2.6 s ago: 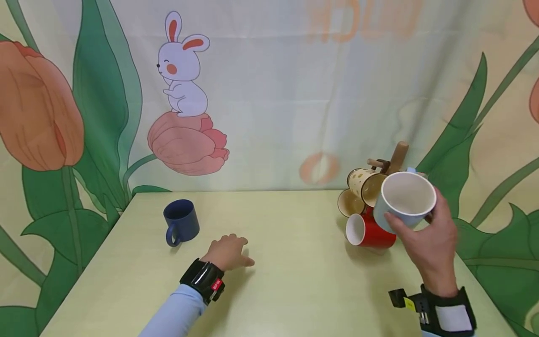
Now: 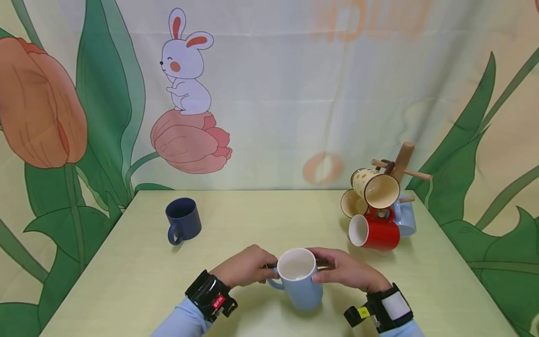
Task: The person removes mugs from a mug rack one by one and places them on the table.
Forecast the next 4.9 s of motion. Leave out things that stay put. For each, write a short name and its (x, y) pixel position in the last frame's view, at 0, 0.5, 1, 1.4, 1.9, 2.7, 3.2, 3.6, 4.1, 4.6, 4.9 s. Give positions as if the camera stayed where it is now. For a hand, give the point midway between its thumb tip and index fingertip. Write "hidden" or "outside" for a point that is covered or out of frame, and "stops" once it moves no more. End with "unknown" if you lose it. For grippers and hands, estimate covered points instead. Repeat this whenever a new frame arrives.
light blue mug with white interior: (299, 278) (278, 245) (246, 221) (225, 211) (213, 217) stops
left hand: (272, 266) (258, 244) (234, 226) (217, 218) (208, 221) (208, 219) (208, 214) (225, 210) (258, 199) (300, 177) (324, 174)
right hand: (295, 253) (308, 257) (314, 258) (314, 259) (314, 259) (313, 261) (313, 260) (317, 256) (358, 219) (405, 179) (402, 184)

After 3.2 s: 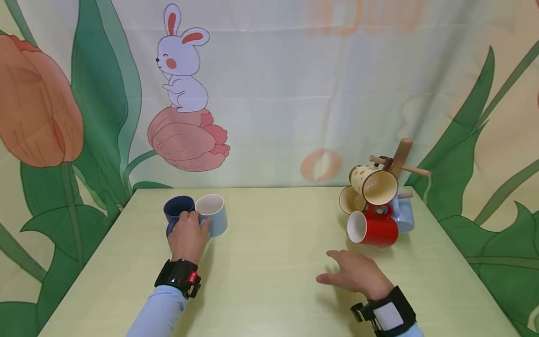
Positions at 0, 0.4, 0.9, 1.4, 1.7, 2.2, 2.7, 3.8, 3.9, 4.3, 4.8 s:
wooden mug tree rack: (393, 175) (393, 175) (393, 175) (393, 175) (394, 173) (394, 171) (395, 174) (383, 166) stops
left hand: (206, 212) (223, 208) (256, 197) (298, 175) (322, 171) (348, 166) (355, 164) (356, 170) (357, 170) (360, 170) (354, 171)
right hand: (311, 257) (315, 253) (356, 216) (403, 175) (400, 181) (399, 180) (398, 176) (383, 157) (383, 156) (382, 156) (387, 154)

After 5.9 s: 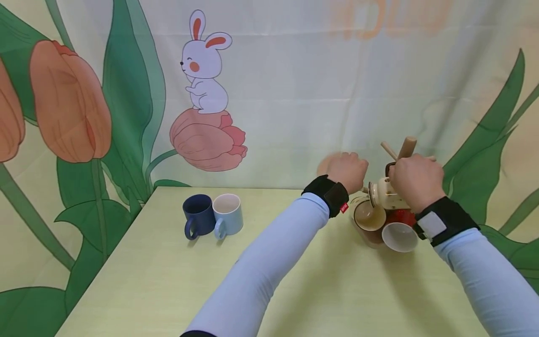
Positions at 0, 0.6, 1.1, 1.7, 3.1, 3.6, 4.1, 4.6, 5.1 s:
cream spotted mug with brown handle: (387, 194) (396, 196) (400, 197) (405, 197) (411, 195) (412, 195) (414, 194) (433, 192) (448, 190)
wooden mug tree rack: (399, 167) (395, 172) (392, 176) (388, 180) (388, 185) stops
left hand: (344, 174) (345, 173) (347, 174) (345, 176) (335, 178) (333, 178) (333, 179) (333, 182) (333, 185)
right hand: (379, 175) (385, 177) (387, 177) (390, 180) (391, 196) (389, 191) (392, 190) (408, 189) (421, 187)

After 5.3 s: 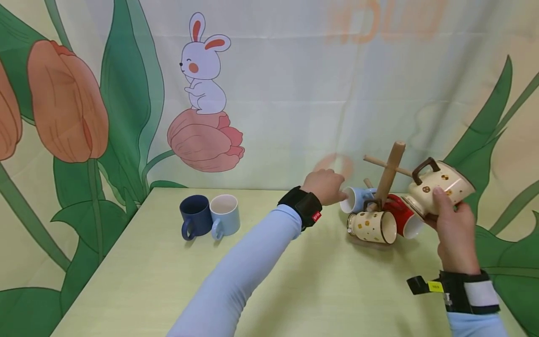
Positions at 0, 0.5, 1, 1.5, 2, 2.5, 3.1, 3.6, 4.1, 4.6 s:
cream spotted mug with brown handle: (439, 190) (421, 191) (399, 202) (377, 221) (351, 233) (333, 240) (319, 246) (315, 245) (290, 226) (258, 212)
left hand: (328, 188) (320, 189) (306, 199) (295, 219) (299, 234) (297, 246) (295, 244) (290, 240) (272, 227) (250, 215)
right hand: (414, 186) (401, 188) (384, 197) (363, 213) (339, 224) (323, 233) (312, 239) (308, 237) (315, 261) (315, 264)

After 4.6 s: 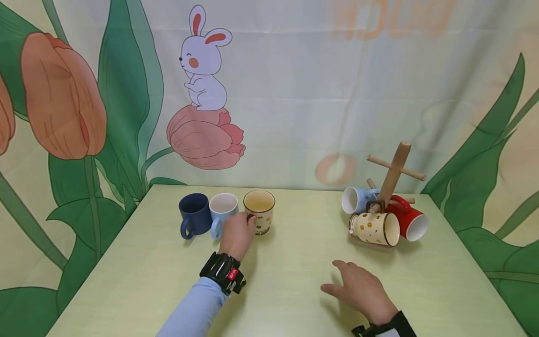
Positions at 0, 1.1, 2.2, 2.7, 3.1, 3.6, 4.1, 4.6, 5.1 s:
left hand: (250, 215) (246, 214) (251, 228) (263, 239) (266, 244) stops
right hand: (316, 265) (318, 266) (323, 260) (337, 244) (352, 234) (360, 222) (363, 215) stops

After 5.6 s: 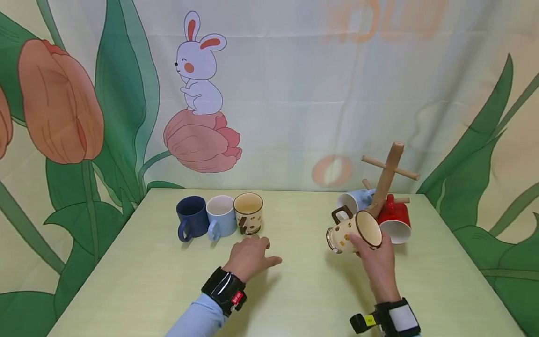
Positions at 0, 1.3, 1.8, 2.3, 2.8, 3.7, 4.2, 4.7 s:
cream spotted mug with brown handle: (355, 232) (315, 262) (313, 260) (294, 245) (259, 236) (178, 246) stops
left hand: (268, 245) (290, 264) (290, 260) (274, 249) (247, 242) (178, 251) (176, 254) (179, 244)
right hand: (346, 222) (302, 251) (302, 247) (317, 254) (320, 258) (319, 258) (320, 259) (324, 254)

